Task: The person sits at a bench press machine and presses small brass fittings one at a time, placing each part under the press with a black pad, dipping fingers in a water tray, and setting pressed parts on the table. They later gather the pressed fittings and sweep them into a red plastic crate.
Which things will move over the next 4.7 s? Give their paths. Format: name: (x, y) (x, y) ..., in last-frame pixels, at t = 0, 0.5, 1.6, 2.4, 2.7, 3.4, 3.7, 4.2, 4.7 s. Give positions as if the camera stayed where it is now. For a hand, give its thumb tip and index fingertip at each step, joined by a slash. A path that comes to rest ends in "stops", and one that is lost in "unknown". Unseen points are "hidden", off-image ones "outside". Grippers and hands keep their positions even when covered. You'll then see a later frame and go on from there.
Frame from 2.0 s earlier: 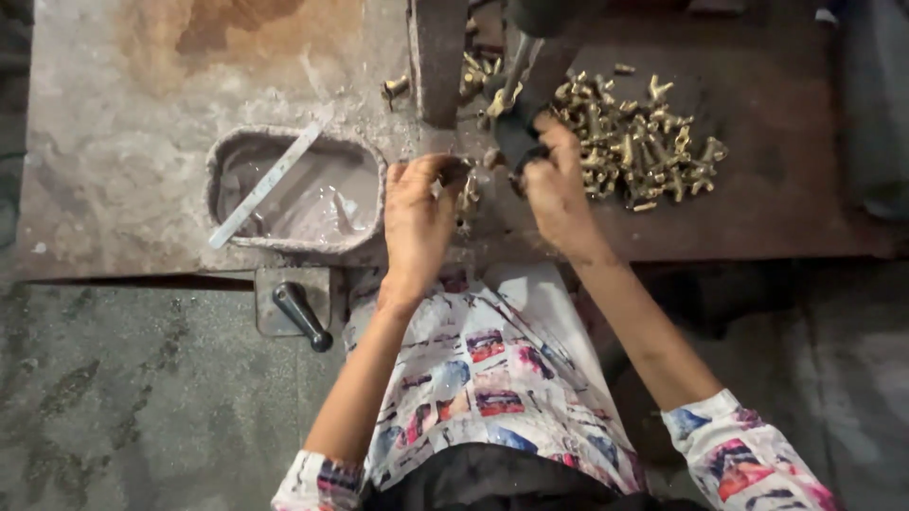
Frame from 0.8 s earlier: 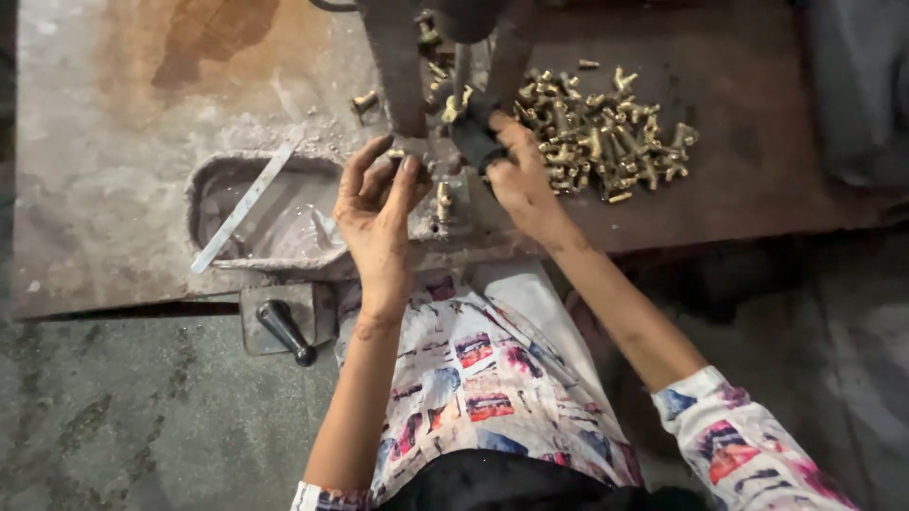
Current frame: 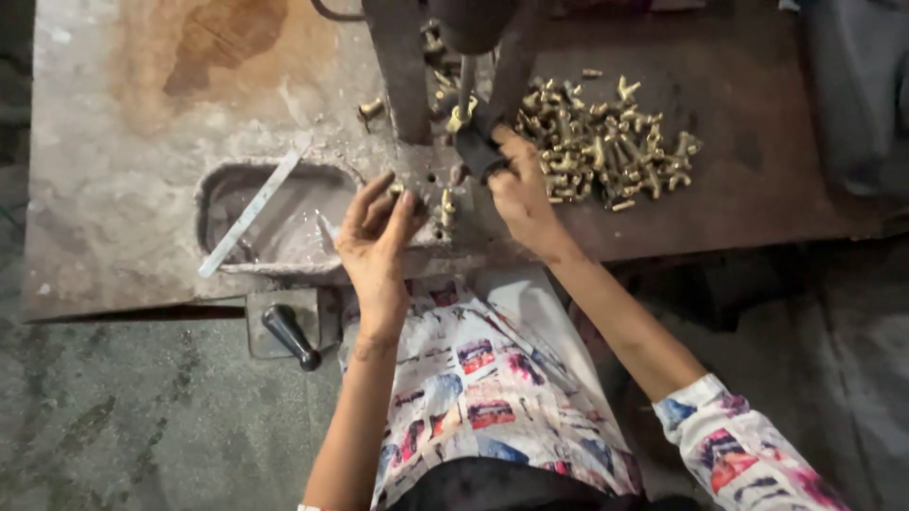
black pad: (479, 146) (487, 153) (457, 204) (484, 162) (488, 132) (490, 137) (491, 130) (493, 132) (481, 135)
brass Y-shaped fitting: (447, 207) (447, 207) (440, 228) (466, 131) (458, 130) (467, 130) (467, 126) (473, 125) (457, 127)
brass Y-shaped fitting: hidden hidden hidden hidden hidden (500, 231) (486, 268) (468, 240) (450, 211)
left hand: (408, 198)/(394, 173) (424, 153)/(404, 117) (422, 230)/(417, 205) (464, 157)/(451, 122) (479, 213)/(484, 178) (482, 246)/(482, 223) (481, 259)/(484, 236) (450, 244)/(464, 199) (523, 223)/(534, 184)
right hand: (492, 167)/(476, 138) (491, 170)/(468, 135) (497, 221)/(467, 216) (496, 188)/(479, 148) (483, 141)/(458, 139) (484, 148)/(463, 131) (488, 146)/(457, 134) (497, 149)/(459, 129) (491, 153)/(470, 125)

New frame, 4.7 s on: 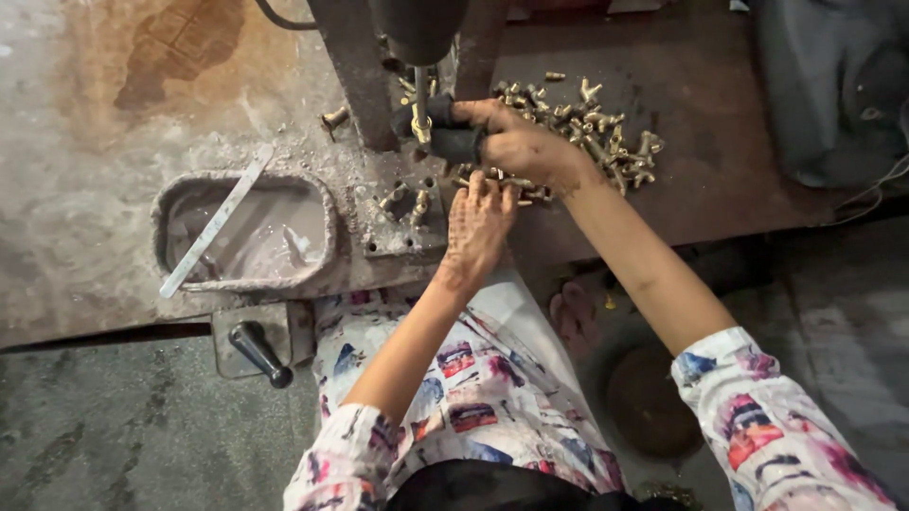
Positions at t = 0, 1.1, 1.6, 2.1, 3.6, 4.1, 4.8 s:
black pad: (450, 135) (466, 158) (466, 157) (467, 159) (467, 173) (594, 36) (455, 187)
brass Y-shaped fitting: (420, 126) (445, 137) (448, 141) (449, 140) (438, 136) (561, 27) hidden
brass Y-shaped fitting: (419, 207) (419, 207) (419, 207) (419, 207) (419, 207) (419, 207) (426, 181)
small brass nozzle: hidden (322, 251) (415, 238) hidden hidden hidden hidden
left hand: (498, 222)/(507, 183) (314, 264)/(314, 250) (415, 261)/(406, 246) (408, 212)/(402, 187) (423, 181)/(428, 150) (403, 206)/(398, 172) (429, 202)/(419, 172)
right hand: (461, 152)/(439, 125) (475, 190)/(469, 151) (483, 190)/(472, 152) (485, 184)/(479, 151) (470, 182)/(455, 161) (600, 110)/(570, 105) (469, 206)/(440, 173)

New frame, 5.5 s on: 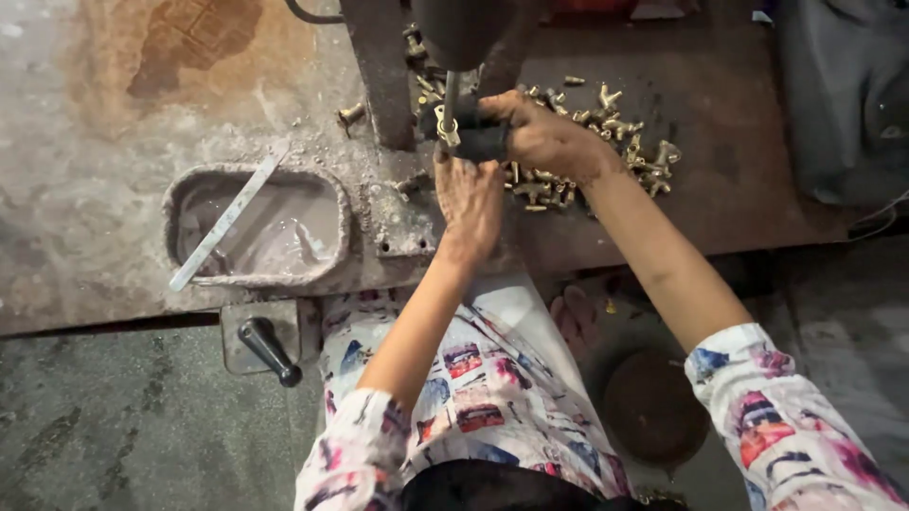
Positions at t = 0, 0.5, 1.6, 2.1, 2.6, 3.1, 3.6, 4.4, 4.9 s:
black pad: (479, 133) (486, 115) (479, 124) (471, 142) (471, 142) (473, 148) (475, 145) (472, 146) (475, 168)
brass Y-shaped fitting: (447, 128) (457, 107) (448, 115) (450, 116) (442, 121) (447, 124) (449, 119) (450, 123) (454, 140)
brass Y-shaped fitting: hidden (486, 234) (417, 199) stops
small brass nozzle: hidden hidden hidden hidden hidden (366, 242) (396, 225) (421, 223) (436, 221)
left hand: (489, 174)/(490, 155) (480, 241)/(479, 198) (480, 234)/(489, 199) (464, 271)/(473, 245) (318, 257)/(329, 244) (359, 254)/(359, 241) (396, 247)/(389, 235) (404, 202)/(400, 160) (404, 233)/(399, 216)
right hand: (471, 149)/(448, 141) (473, 129)/(450, 114) (489, 143)/(461, 118) (489, 168)/(488, 127) (479, 179)/(476, 135) (479, 172)/(457, 131) (485, 170)/(468, 135) (489, 175)/(472, 137) (493, 193)/(484, 163)

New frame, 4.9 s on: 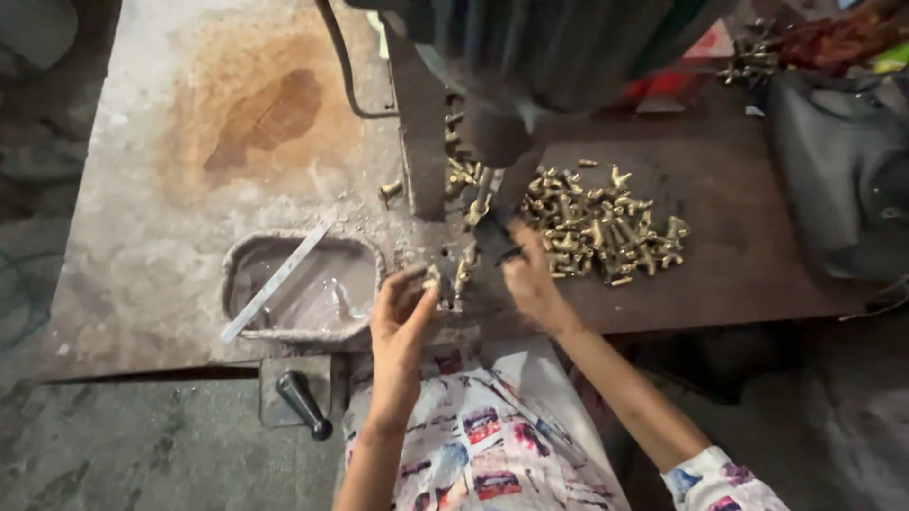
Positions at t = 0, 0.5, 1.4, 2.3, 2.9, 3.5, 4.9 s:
black pad: (494, 236) (489, 235) (499, 298) (477, 261) (489, 237) (488, 231) (483, 226)
brass Y-shaped fitting: (464, 265) (464, 265) hidden (459, 282) (484, 210) (475, 209) (469, 196)
small brass nozzle: (432, 274) (427, 296) hidden (439, 299) hidden hidden hidden
left hand: (431, 292)/(426, 277) (438, 314)/(423, 286) (476, 298)/(472, 277) (453, 304)/(448, 283) (464, 237)/(442, 206) (539, 288)/(542, 277) (466, 331)/(473, 311)
right hand: (510, 258)/(503, 231) (502, 258)/(501, 230) (527, 326)/(508, 298) (495, 272)/(481, 260) (491, 252)/(489, 224) (506, 253)/(506, 213) (500, 252)/(494, 218)

